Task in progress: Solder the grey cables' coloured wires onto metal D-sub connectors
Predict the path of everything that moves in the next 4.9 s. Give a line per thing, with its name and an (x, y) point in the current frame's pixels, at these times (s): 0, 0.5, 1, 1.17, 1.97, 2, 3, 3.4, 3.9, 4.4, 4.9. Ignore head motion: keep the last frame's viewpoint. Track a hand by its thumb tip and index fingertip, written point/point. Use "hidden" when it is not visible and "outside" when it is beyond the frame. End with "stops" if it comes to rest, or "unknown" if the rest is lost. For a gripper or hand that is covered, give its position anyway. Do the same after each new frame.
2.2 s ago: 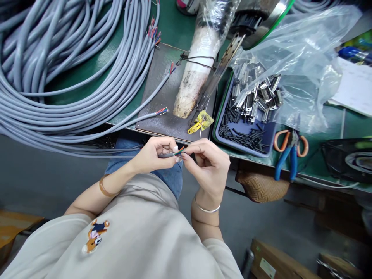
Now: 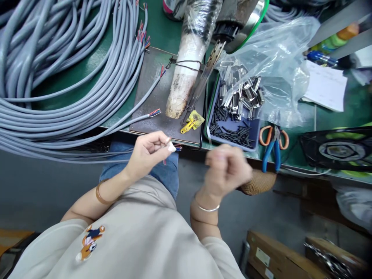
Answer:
grey cable with coloured wires: (165, 145) (141, 151) (134, 154) (135, 153) (171, 147) (171, 147) (164, 139) (167, 137) stops
metal D-sub connector: hidden hidden hidden (240, 114) (189, 147) (188, 145) (197, 143) (192, 132) (187, 129) (190, 128) (186, 130)
thin solder wire: (209, 133) (221, 105) (229, 88) (228, 83) (207, 115) (205, 114) (211, 111) (207, 112) hidden hidden hidden
left hand: (183, 152)/(167, 150) (141, 154)/(139, 152) (135, 156)/(133, 158) (139, 156)/(135, 157) (185, 151)/(175, 152) (185, 150)/(175, 152) (178, 144)/(168, 145) (185, 138)/(172, 141) (186, 130)/(175, 135) (187, 127)/(177, 135) (183, 133)/(177, 136)

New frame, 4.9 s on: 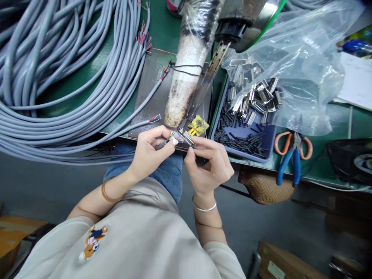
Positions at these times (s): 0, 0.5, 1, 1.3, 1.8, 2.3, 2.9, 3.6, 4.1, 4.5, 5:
thin solder wire: hidden hidden hidden hidden hidden (201, 118) (218, 125) (199, 121) (198, 122) (201, 122) (198, 123)
left hand: (181, 142)/(176, 145) (179, 139)/(176, 144) (179, 136)/(176, 144) (177, 140)/(176, 147) (179, 141)/(180, 145) (178, 141)/(177, 146) (184, 146)/(168, 145) (182, 140)/(173, 144) stops
right hand: (187, 147)/(189, 153) (186, 145)/(188, 151) (185, 142)/(187, 148) (186, 145)/(188, 149) (185, 141)/(188, 147) (186, 143)/(187, 149) (231, 167)/(255, 164) (184, 147)/(186, 151) (184, 143)/(186, 147) (186, 145)/(189, 149) (184, 142)/(186, 146)

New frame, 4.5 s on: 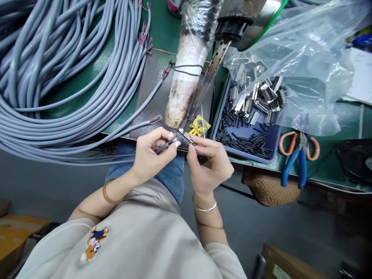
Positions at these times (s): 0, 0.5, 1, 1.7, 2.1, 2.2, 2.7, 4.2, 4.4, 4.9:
thin solder wire: (202, 122) (199, 123) (199, 123) (197, 122) (199, 123) (198, 123) (202, 123) (210, 118) (199, 122) (201, 120)
left hand: (179, 142)/(176, 146) (177, 138)/(175, 143) (178, 139)/(176, 145) (179, 138)/(175, 142) (179, 140)/(175, 143) (179, 140)/(175, 143) (181, 149)/(174, 144) (181, 147)/(168, 147) (180, 144)/(169, 144) (176, 138)/(171, 142)
right hand: (187, 145)/(189, 150) (185, 142)/(186, 147) (182, 144)/(183, 148) (184, 140)/(185, 144) (181, 144)/(181, 148) (181, 144)/(181, 148) (186, 147)/(187, 153) (185, 148)/(185, 152) (185, 146)/(184, 150) (186, 144)/(187, 150)

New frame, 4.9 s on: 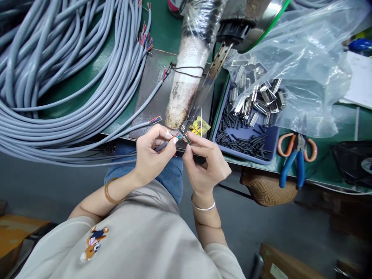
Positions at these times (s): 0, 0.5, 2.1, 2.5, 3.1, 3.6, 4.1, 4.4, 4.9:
grey cable with coloured wires: (162, 146) (163, 146) (168, 152) (168, 153) (167, 152) (164, 148) (163, 143) (163, 144) (165, 150)
metal D-sub connector: (185, 135) (183, 138) (183, 142) (182, 146) (181, 144) (181, 140) (186, 134) (186, 134) (185, 137)
thin solder wire: (202, 122) (202, 125) hidden (206, 128) (202, 125) (204, 125) (203, 120) stops
left hand: (177, 139)/(172, 143) (180, 141)/(170, 143) (171, 159)/(168, 154) (169, 162)/(169, 156) (178, 151)/(168, 150) (181, 149)/(169, 148) (179, 139)/(171, 144) (180, 140)/(172, 144) (178, 146)/(176, 151)

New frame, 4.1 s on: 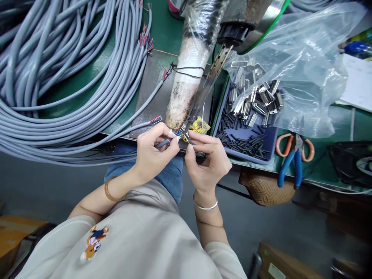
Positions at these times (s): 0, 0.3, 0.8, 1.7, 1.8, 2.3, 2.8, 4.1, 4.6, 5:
grey cable with coloured wires: (163, 143) (163, 144) (165, 149) (165, 149) (165, 150) (163, 146) (162, 145) (165, 162) (164, 157) (163, 155)
metal D-sub connector: (186, 134) (186, 134) (185, 137) (185, 142) (184, 142) (184, 136) (184, 134) (185, 157) (184, 155) (183, 151)
left hand: (179, 139)/(171, 144) (180, 139)/(173, 144) (179, 146)/(177, 151) (183, 153)/(174, 148) (186, 152)/(173, 148) (177, 142)/(175, 146) (177, 140)/(175, 143) (181, 168)/(171, 164) (179, 162)/(167, 158) (180, 159)/(166, 156)
right hand: (187, 145)/(189, 150) (187, 144)/(188, 149) (188, 147)/(188, 152) (195, 152)/(197, 156) (188, 151)/(189, 157) (186, 144)/(187, 153) (182, 142)/(184, 151) unknown

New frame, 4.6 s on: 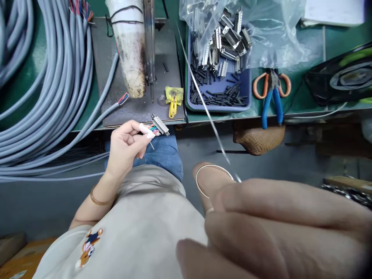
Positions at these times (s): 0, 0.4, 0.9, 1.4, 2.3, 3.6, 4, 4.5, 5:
grey cable with coloured wires: (141, 133) (139, 131) (135, 125) (135, 125) (134, 120) (138, 128) (136, 141) (135, 144) (126, 166)
metal D-sub connector: (160, 125) (157, 122) (152, 115) (153, 108) (152, 104) (156, 109) (165, 117) (159, 127) (185, 155)
thin solder wire: hidden hidden (171, 92) (169, 89) (169, 84) (170, 86) (167, 92) (177, 89) (215, 88)
left hand: (156, 133)/(146, 135) (156, 129)/(144, 133) (152, 121)/(143, 126) (149, 116)/(146, 121) (148, 110)/(145, 115) (151, 119)/(150, 123) (152, 135)/(156, 128) (149, 138)/(151, 136) (172, 162)/(174, 161)

